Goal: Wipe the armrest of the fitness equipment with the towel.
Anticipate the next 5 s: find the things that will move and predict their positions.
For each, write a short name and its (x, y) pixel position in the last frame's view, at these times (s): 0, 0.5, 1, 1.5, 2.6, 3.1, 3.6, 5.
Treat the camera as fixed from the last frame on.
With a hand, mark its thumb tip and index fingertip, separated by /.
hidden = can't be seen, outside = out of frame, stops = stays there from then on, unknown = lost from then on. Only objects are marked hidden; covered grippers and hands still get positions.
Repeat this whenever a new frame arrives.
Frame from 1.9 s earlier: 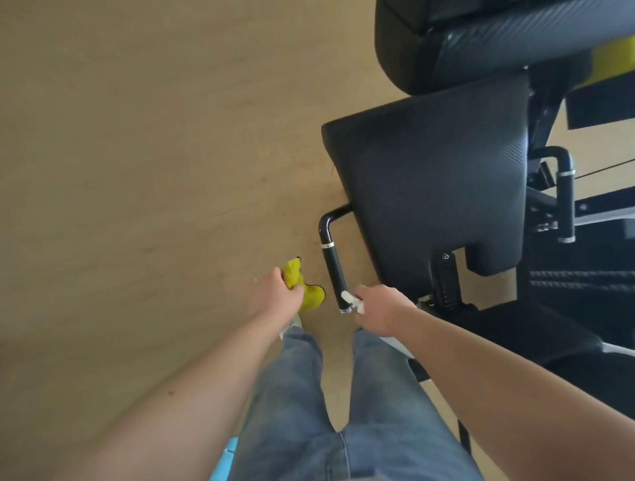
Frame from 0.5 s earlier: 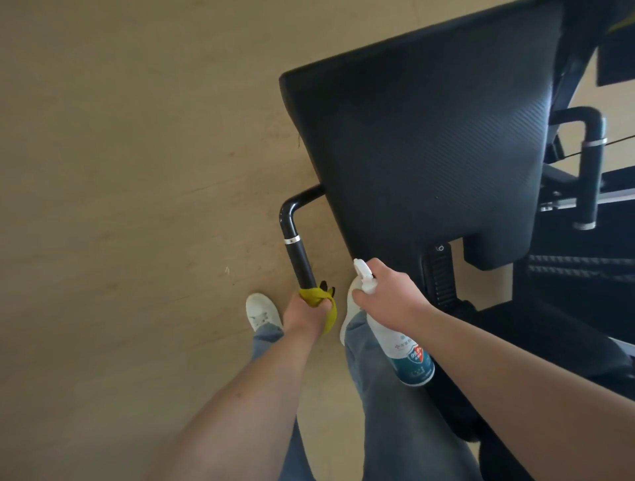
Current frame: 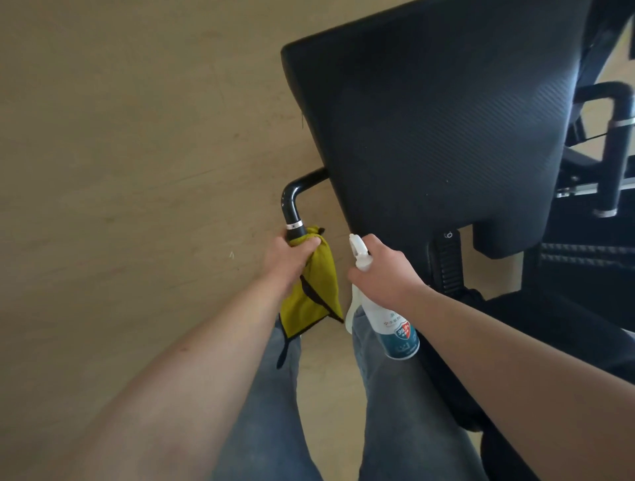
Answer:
yellow and dark gray towel: (311, 290) (324, 287) (304, 249) (325, 275) (365, 247) (470, 251) (535, 172) (392, 129)
white and teal spray bottle: (383, 307) (395, 325) (386, 310) (380, 321) (417, 363) (541, 310) outside (633, 247)
left hand: (320, 235)/(308, 231) (327, 255)/(321, 261) (325, 241)/(319, 250) (340, 247)/(311, 257) (385, 276)/(381, 245) (458, 219)/(482, 171) (468, 123)/(457, 129) outside/(393, 7)
right hand: (353, 266)/(359, 253) (362, 282)/(367, 270) (357, 268)/(366, 252) (351, 279)/(359, 267) (387, 308)/(390, 303) (502, 243)/(507, 217) outside (593, 22)/(625, 35)

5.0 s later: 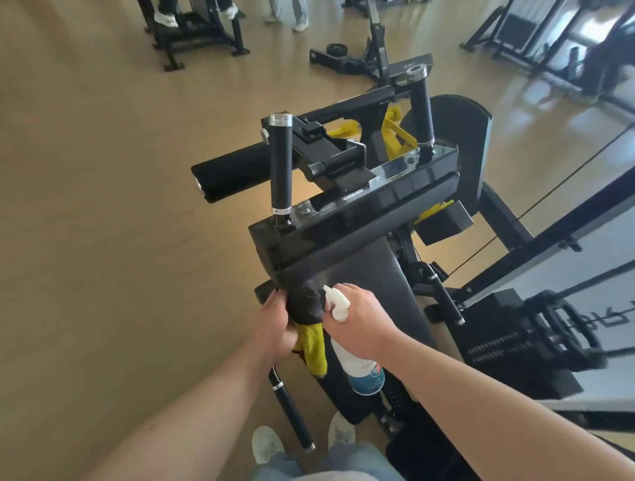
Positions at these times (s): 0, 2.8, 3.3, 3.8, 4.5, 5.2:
yellow and dark gray towel: (308, 325) (290, 330) (305, 258) (358, 221) (438, 181) (423, 219)
white and teal spray bottle: (354, 349) (347, 362) (365, 362) (401, 321) (453, 276) (441, 287)
left hand: (289, 288)/(296, 288) (268, 287)/(279, 294) (305, 290)/(335, 252) (375, 237)/(411, 220) (465, 191)/(481, 179) (412, 223)/(434, 202)
right hand: (325, 311)/(333, 310) (320, 314)/(326, 306) (343, 311)/(351, 300) (388, 277)/(394, 271) (445, 240)/(451, 237) (428, 247)/(435, 239)

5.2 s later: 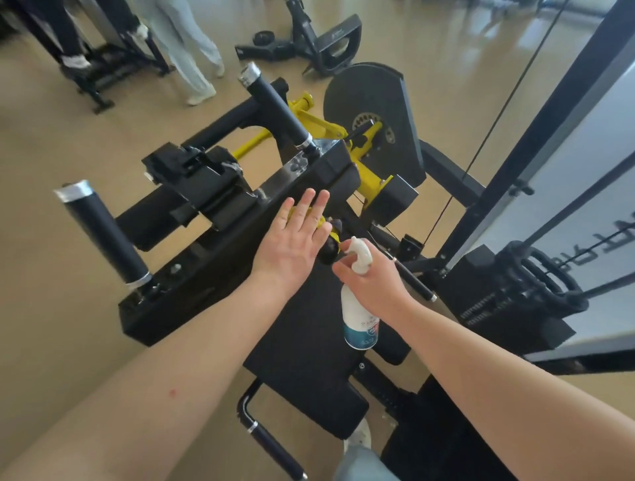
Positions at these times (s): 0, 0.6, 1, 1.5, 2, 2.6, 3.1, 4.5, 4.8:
yellow and dark gray towel: (322, 230) (221, 310) (186, 373) (191, 368) (215, 343) (280, 282) (333, 237) (179, 379) (218, 306)
white and teal spray bottle: (359, 301) (273, 373) (239, 409) (244, 407) (283, 392) (325, 342) (354, 305) (243, 402) (277, 366)
left hand: (311, 239)/(328, 208) (212, 337)/(224, 296) (186, 411)/(180, 387) (189, 369)/(194, 357) (125, 353)/(199, 308) (217, 284)/(279, 262) (326, 235)/(331, 237) (192, 388)/(173, 363) (239, 338)/(237, 293)
right hand: (335, 261)/(342, 248) (240, 329)/(247, 303) (197, 366)/(217, 339) (205, 374)/(212, 350) (249, 360)/(248, 320) (298, 313)/(301, 298) (332, 276)/(334, 260) (208, 384)/(206, 380) (251, 336)/(246, 327)

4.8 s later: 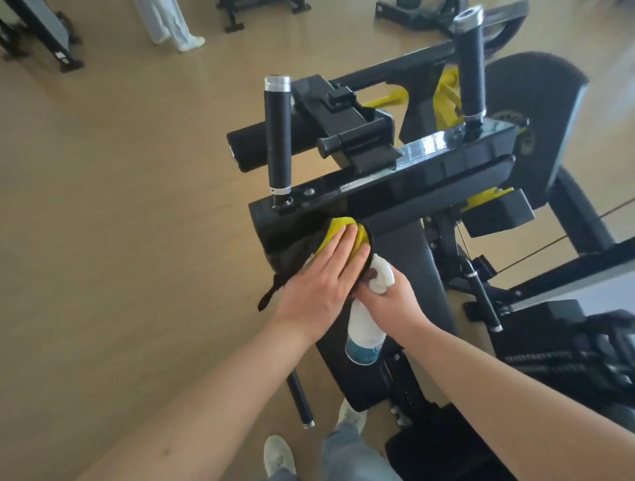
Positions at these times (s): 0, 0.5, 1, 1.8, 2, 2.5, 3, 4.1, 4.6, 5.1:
yellow and dark gray towel: (335, 241) (398, 196) (466, 165) (431, 191) (382, 214) (298, 250) (264, 248) (213, 220) (349, 213) (480, 253)
white and teal spray bottle: (368, 317) (425, 301) (473, 281) (470, 294) (447, 297) (370, 313) (323, 316) (281, 330) (390, 313) (481, 350)
left hand: (341, 278)/(360, 236) (405, 228)/(452, 193) (493, 194)/(517, 175) (422, 218)/(458, 209) (376, 245)/(398, 233) (311, 282)/(321, 261) (269, 264)/(258, 244) (184, 192)/(201, 173) (342, 181)/(348, 164) (506, 291)/(486, 252)
right hand: (351, 280)/(353, 270) (411, 261)/(420, 237) (474, 239)/(486, 224) (465, 249)/(479, 227) (437, 251)/(450, 229) (358, 269)/(353, 249) (302, 268)/(299, 249) (244, 264)/(252, 249) (373, 256)/(375, 243) (461, 287)/(461, 275)

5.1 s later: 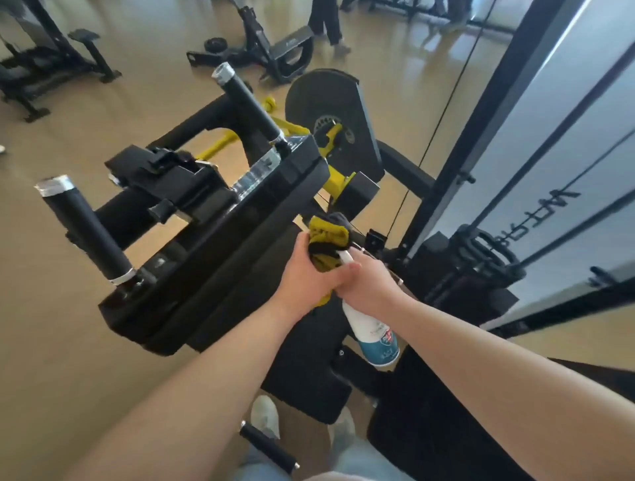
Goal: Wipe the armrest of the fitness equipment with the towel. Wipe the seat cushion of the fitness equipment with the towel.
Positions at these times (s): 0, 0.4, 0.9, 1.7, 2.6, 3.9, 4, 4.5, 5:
yellow and dark gray towel: (326, 244) (357, 251) (347, 300) (348, 317) (291, 292) (253, 338) (252, 348) (240, 378) (261, 367)
white and teal spray bottle: (368, 317) (369, 336) (377, 364) (365, 363) (318, 319) (295, 357) (289, 359) (284, 386) (313, 377)
left hand: (356, 265)/(332, 241) (380, 268)/(363, 249) (352, 278)/(348, 289) (354, 301)/(352, 303) (292, 278)/(289, 275) (243, 325)/(242, 327) (240, 334)/(240, 337) (229, 352)/(233, 363) (252, 342)/(253, 351)
right hand: (331, 276)/(329, 265) (354, 294)/(358, 274) (368, 323)/(378, 318) (362, 330)/(364, 330) (305, 291)/(308, 290) (263, 339)/(266, 332) (259, 341)/(265, 337) (251, 367)/(256, 359) (297, 343)/(303, 343)

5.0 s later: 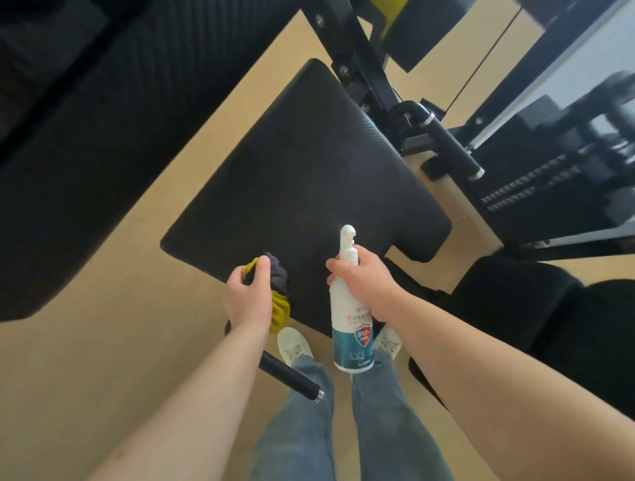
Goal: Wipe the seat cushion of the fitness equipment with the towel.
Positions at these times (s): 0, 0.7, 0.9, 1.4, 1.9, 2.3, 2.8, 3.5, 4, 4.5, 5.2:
yellow and dark gray towel: (274, 290) (280, 289) (286, 296) (318, 294) (310, 280) (313, 268) (366, 240) (297, 220) (276, 260) (376, 225) (434, 244)
white and teal spray bottle: (350, 305) (349, 370) (356, 377) (388, 414) (363, 348) (390, 299) (428, 279) (357, 234) (346, 269) (408, 249) (473, 274)
left hand: (258, 256)/(261, 267) (271, 255)/(272, 271) (279, 260)/(272, 269) (323, 265)/(311, 263) (311, 249)/(299, 250) (307, 235)/(299, 239) (360, 206)/(348, 211) (291, 202)/(265, 201) (269, 241)/(243, 248) (373, 210)/(369, 198) (439, 225)/(456, 201)
right hand: (327, 258)/(335, 257) (307, 336)/(315, 322) (322, 335)/(331, 329) (357, 366)/(364, 357) (345, 302)/(350, 291) (389, 252)/(394, 253) (411, 239)/(415, 231) (320, 207)/(320, 202) (303, 240)/(309, 230) (388, 213)/(387, 216) (449, 231)/(445, 232)

